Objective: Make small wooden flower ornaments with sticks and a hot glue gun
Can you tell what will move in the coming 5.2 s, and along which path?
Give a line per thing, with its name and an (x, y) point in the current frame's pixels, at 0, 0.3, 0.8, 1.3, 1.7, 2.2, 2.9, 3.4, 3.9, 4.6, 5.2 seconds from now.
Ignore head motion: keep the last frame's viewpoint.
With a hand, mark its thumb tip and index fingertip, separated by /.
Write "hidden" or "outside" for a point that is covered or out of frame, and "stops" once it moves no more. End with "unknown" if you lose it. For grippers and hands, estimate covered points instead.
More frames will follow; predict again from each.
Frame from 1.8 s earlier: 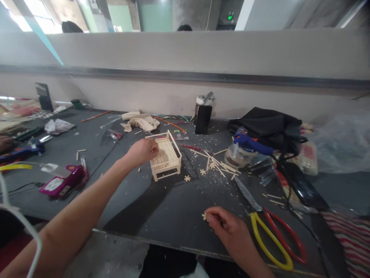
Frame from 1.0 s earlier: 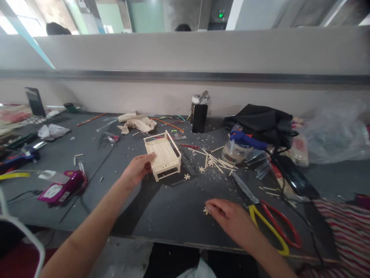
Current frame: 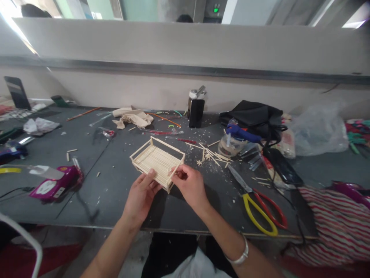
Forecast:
small wooden flower ornament: (175, 173) (182, 172) (207, 211) (214, 222) (214, 226) (217, 231) (206, 212) (199, 204) (200, 205) (186, 184) (170, 178)
left hand: (157, 171)/(158, 170) (154, 177)/(156, 177) (209, 215)/(211, 218) (214, 221)/(214, 232) (216, 229)/(215, 236) (213, 224)/(217, 238) (203, 211)/(205, 220) (198, 204)/(197, 208) (206, 207)/(202, 210) (188, 194)/(183, 191) (169, 185)/(166, 178)
right hand: (172, 174)/(170, 173) (184, 173)/(185, 176) (211, 213)/(213, 221) (219, 222)/(218, 230) (220, 227)/(219, 235) (222, 227)/(222, 237) (210, 210)/(209, 217) (203, 200)/(198, 201) (204, 203)/(202, 208) (190, 183)/(187, 184) (176, 175)/(174, 175)

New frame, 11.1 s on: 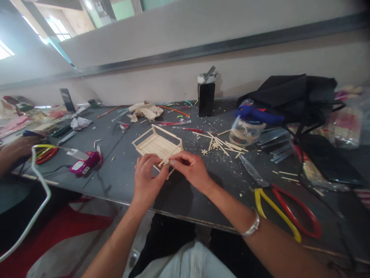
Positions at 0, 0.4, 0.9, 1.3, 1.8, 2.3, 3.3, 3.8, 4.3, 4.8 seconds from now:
small wooden flower ornament: (165, 161) (165, 162) (166, 163) (165, 162) (166, 162) (166, 162) (198, 229) (207, 241) (207, 238) (206, 234)
left hand: (165, 165)/(165, 166) (165, 166)/(164, 164) (165, 167)/(164, 165) (164, 166)/(164, 166) (165, 165)/(165, 166) (165, 165)/(165, 166) (199, 231)/(197, 229) (209, 247)/(207, 240) (213, 248)/(207, 242) (211, 242)/(207, 238)
right hand: (170, 162)/(168, 162) (170, 163)/(167, 162) (170, 163)/(167, 162) (169, 163)/(166, 163) (171, 163)/(167, 162) (170, 164)/(167, 163) (205, 227)/(202, 232) (214, 241)/(210, 248) (219, 242)/(219, 257) (218, 241)/(217, 259)

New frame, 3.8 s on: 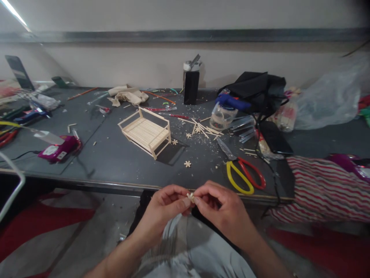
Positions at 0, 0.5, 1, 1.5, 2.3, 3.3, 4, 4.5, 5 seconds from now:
small wooden flower ornament: (191, 198) (190, 197) (190, 193) (186, 189) (186, 181) (182, 170) (181, 168) (181, 169) (175, 162)
left hand: (193, 199)/(191, 197) (195, 201)/(191, 199) (194, 197)/(191, 196) (188, 193)/(187, 192) (188, 184)/(187, 183) (183, 171)/(182, 172) (181, 169)/(180, 170) (181, 171)/(180, 172) (175, 164)/(174, 163)
right hand: (196, 198)/(193, 203) (200, 198)/(199, 207) (199, 196)/(198, 209) (210, 195)/(213, 204) (212, 175)/(217, 185) (243, 106)/(263, 76) (235, 112)/(238, 94) (231, 167)/(234, 156) (243, 157)/(237, 154)

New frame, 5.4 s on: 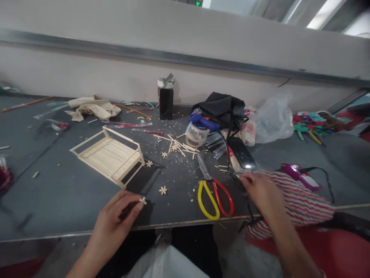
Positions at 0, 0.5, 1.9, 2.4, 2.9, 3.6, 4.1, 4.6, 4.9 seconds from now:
scissors with red and yellow handles: (209, 181) (209, 181) (209, 182) (198, 230) (187, 244) (186, 245) (192, 253) (213, 225) (220, 198)
tiny wooden stick piece: hidden (259, 185) (149, 208) (163, 210) (171, 222) (171, 222) (177, 231) (165, 222) (165, 222)
left hand: (142, 206)/(143, 203) (141, 204)/(144, 196) (153, 211)/(155, 207) (162, 208)/(167, 219) (173, 216)/(173, 231) (173, 217)/(168, 239) (180, 230)/(180, 249) (168, 220)/(169, 231) (170, 221)/(172, 226)
right hand: (246, 176)/(242, 180) (255, 188)/(255, 189) (213, 195)/(217, 182) (195, 246)/(189, 232) (182, 260)/(178, 240) (181, 252)/(172, 236) (189, 256)/(178, 233) (205, 229)/(205, 212) (218, 206)/(219, 188)

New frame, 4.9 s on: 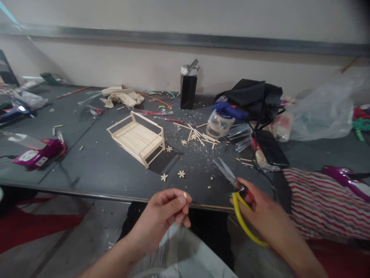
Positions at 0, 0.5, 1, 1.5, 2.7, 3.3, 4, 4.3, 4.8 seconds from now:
small wooden flower ornament: (164, 177) (164, 177) (164, 177) (164, 177) (169, 171) (167, 169) (173, 172) stops
blue hot glue gun: (230, 110) (230, 110) (230, 110) (230, 110) (229, 109) (294, 141) (208, 188) stops
tiny wooden stick piece: (185, 195) (199, 208) (195, 204) (195, 191) (195, 191) (195, 191) hidden hidden hidden
left hand: (189, 196)/(190, 202) (202, 210)/(198, 223) (189, 219)/(189, 226) (154, 192)/(158, 195) (170, 174)/(169, 174) (170, 170)/(168, 171) (174, 172)/(174, 175) stops
right hand: (236, 196)/(238, 179) (205, 208)/(194, 205) (197, 202)/(194, 205) (203, 192)/(201, 191) (233, 113)/(233, 101) (270, 149)/(256, 142) (205, 191)/(198, 201) (203, 190)/(197, 203) (203, 193)/(196, 206)

